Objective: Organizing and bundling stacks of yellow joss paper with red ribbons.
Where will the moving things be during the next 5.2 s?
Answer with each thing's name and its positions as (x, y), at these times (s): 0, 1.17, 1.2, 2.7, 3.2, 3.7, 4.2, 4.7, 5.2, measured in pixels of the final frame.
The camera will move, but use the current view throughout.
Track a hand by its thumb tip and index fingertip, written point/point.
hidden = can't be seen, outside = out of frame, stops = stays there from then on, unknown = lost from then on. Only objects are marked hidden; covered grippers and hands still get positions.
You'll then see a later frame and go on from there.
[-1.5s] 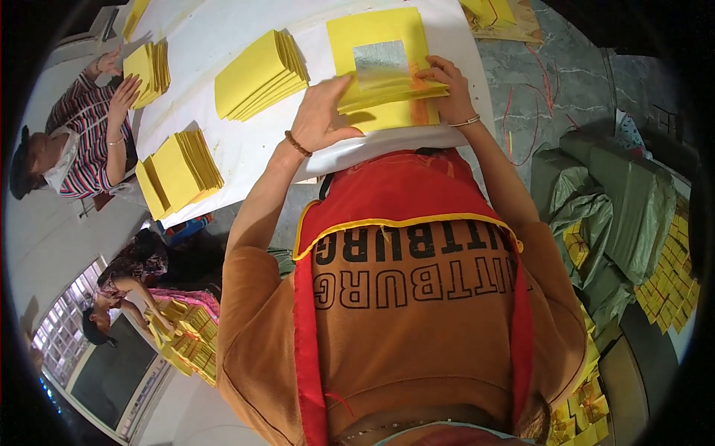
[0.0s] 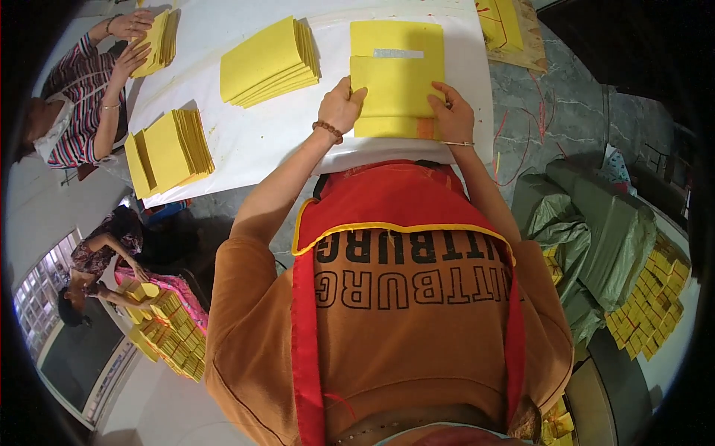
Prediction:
yellow joss paper bunch with silver foil: (397, 87) (398, 89) (398, 89) (268, 58) (259, 55) stops
left hand: (364, 90)/(356, 89) (403, 117)/(410, 89) (403, 118)/(412, 90) (277, 92)/(278, 53) (361, 113)/(371, 82) (394, 125)/(392, 116) (390, 111)/(389, 111) (389, 105)/(386, 106) (378, 100)/(386, 91)
right hand: (430, 97)/(434, 84) (419, 131)/(426, 99) (423, 127)/(428, 97) (466, 95)/(458, 87) (448, 104)/(448, 92) (440, 110)/(440, 91) (441, 106)/(442, 91) (441, 120)/(436, 100) (435, 111)/(438, 103)

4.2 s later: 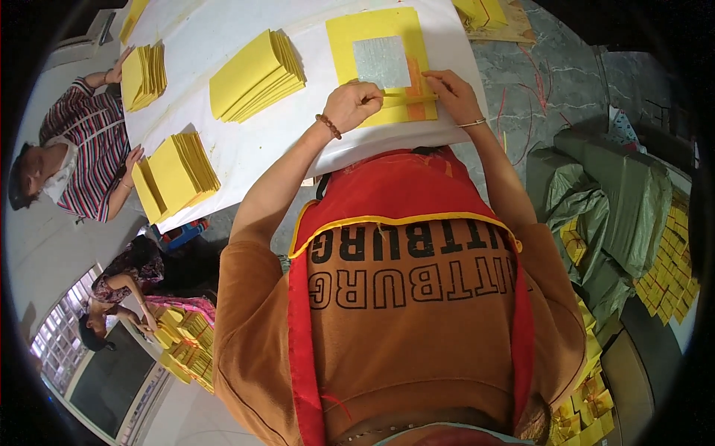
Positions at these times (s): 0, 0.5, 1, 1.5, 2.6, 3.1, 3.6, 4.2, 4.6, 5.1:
yellow joss paper bunch with silver foil: (380, 64) (379, 63) (378, 63) (384, 65) (383, 80) (381, 81) (383, 82) (236, 69) (245, 76) (236, 68)
left hand: (377, 102)/(376, 102) (375, 97)/(373, 99) (362, 92)/(369, 83) (346, 98)/(366, 85) (352, 92)/(338, 75) (401, 103)/(399, 73) (396, 107)/(402, 78) (236, 92)/(240, 62) (257, 105)/(259, 72) (261, 97)/(256, 56)
right hand: (428, 89)/(425, 73) (430, 102)/(421, 84) (422, 94)/(425, 86) (433, 89)/(432, 69) (420, 91)/(422, 73) (419, 95)/(425, 70) (429, 103)/(425, 85) (437, 84)/(433, 74) (434, 89)/(431, 77) (433, 88)/(430, 77)

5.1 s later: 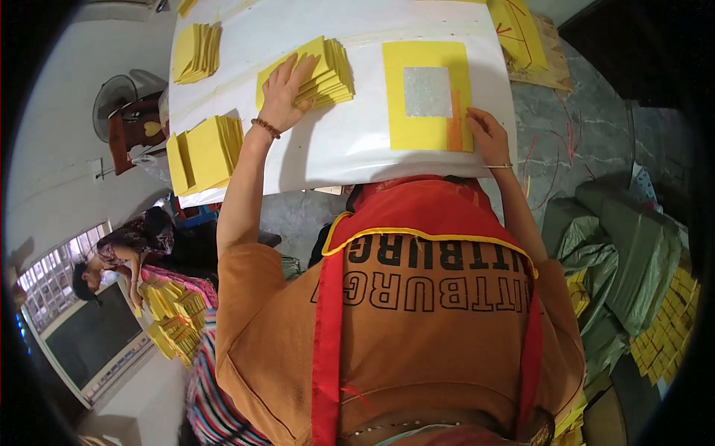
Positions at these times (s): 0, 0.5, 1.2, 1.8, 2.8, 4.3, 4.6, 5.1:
yellow joss paper bunch with silver foil: (428, 94) (424, 90) (424, 87) (423, 86) (425, 90) (422, 82) (423, 84) (444, 89)
left hand: (310, 99)/(313, 60) (418, 148)/(428, 127) (416, 118)/(412, 118) (414, 112)/(413, 117) (424, 139)/(430, 123) (414, 126)/(417, 117) (411, 139)/(411, 106) (402, 100)/(391, 75)
right hand: (471, 121)/(469, 111) (468, 113)/(465, 105) (472, 109)/(465, 104) (476, 109)/(470, 101) (462, 116)/(462, 103) (455, 111)/(463, 76) (452, 108)/(454, 88) (468, 101)/(466, 95)

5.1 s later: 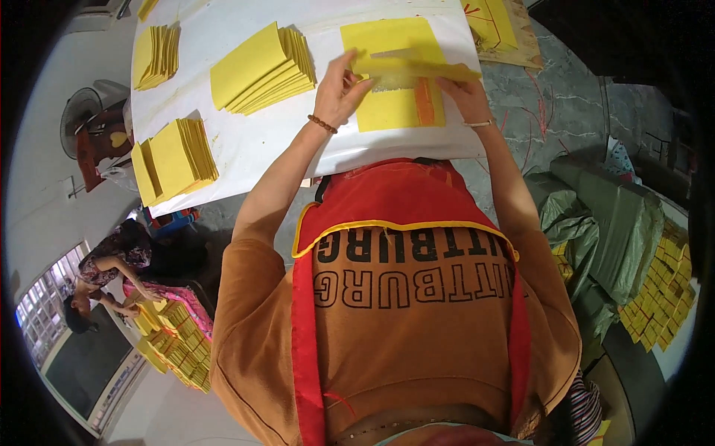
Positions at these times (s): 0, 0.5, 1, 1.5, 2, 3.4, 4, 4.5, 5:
yellow joss paper bunch with silver foil: (411, 70) (397, 108) (399, 90) (394, 90) (392, 92) (242, 66) (253, 70) (247, 60) (247, 60)
left hand: (367, 85)/(354, 60) (367, 131)/(370, 122) (369, 111)/(358, 119) (366, 110)/(353, 97) (410, 113)/(412, 86) (245, 84)/(254, 56) (275, 103)/(277, 68) (269, 103)/(270, 60) (317, 97)/(320, 61)
right hand: (437, 81)/(434, 75) (439, 132)/(434, 123) (432, 106)/(433, 93) (429, 103)/(432, 89) (427, 104)/(430, 91) (473, 79)/(460, 77) (317, 97)/(305, 78) (330, 77)/(321, 62) (445, 91)/(444, 77)

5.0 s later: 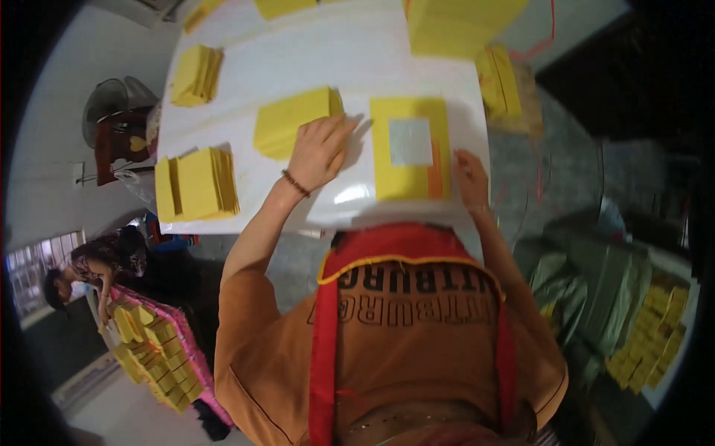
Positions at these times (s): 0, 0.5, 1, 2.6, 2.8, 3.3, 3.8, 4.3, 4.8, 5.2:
yellow joss paper sheets with silver foil: (410, 145) (408, 141) (406, 140) (391, 146) (389, 149) (393, 151) (395, 153) stops
left hand: (347, 159)/(356, 127) (402, 188)/(410, 173) (395, 180)/(393, 177) (411, 145)/(405, 134) (406, 142)/(402, 137) (405, 143)/(409, 148) stops
right hand: (454, 165)/(455, 152) (452, 161)/(448, 152) (451, 160)/(450, 152) (404, 171)/(410, 145) (400, 172)/(409, 146) (420, 154)/(414, 145) (433, 151)/(412, 144) (418, 156)/(412, 143) (416, 160)/(411, 150) (435, 154)/(417, 152)

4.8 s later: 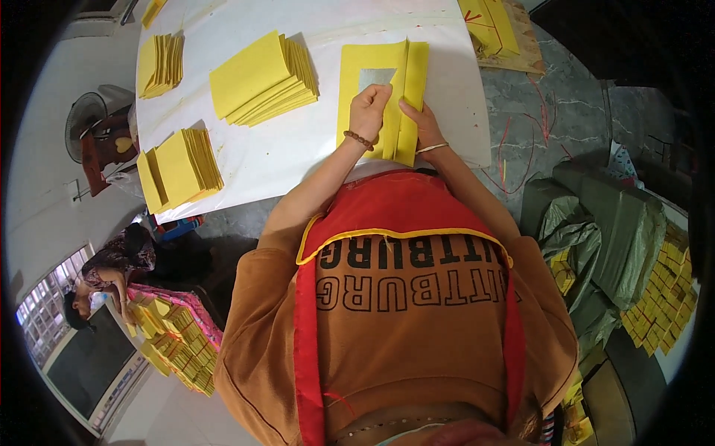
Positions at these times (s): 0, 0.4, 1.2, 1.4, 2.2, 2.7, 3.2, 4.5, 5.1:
left hand: (387, 88)/(393, 95) (386, 88)/(392, 95) (393, 94)/(394, 90) (383, 85)/(381, 67) (403, 97)/(388, 72) (399, 97)/(387, 76) (382, 90)/(381, 78) (396, 103)/(394, 85) (398, 104)/(393, 88)
right hand: (400, 102)/(395, 92) (423, 94)/(402, 93) (421, 95)/(403, 91) (420, 95)/(402, 91) (409, 97)/(394, 91) stops

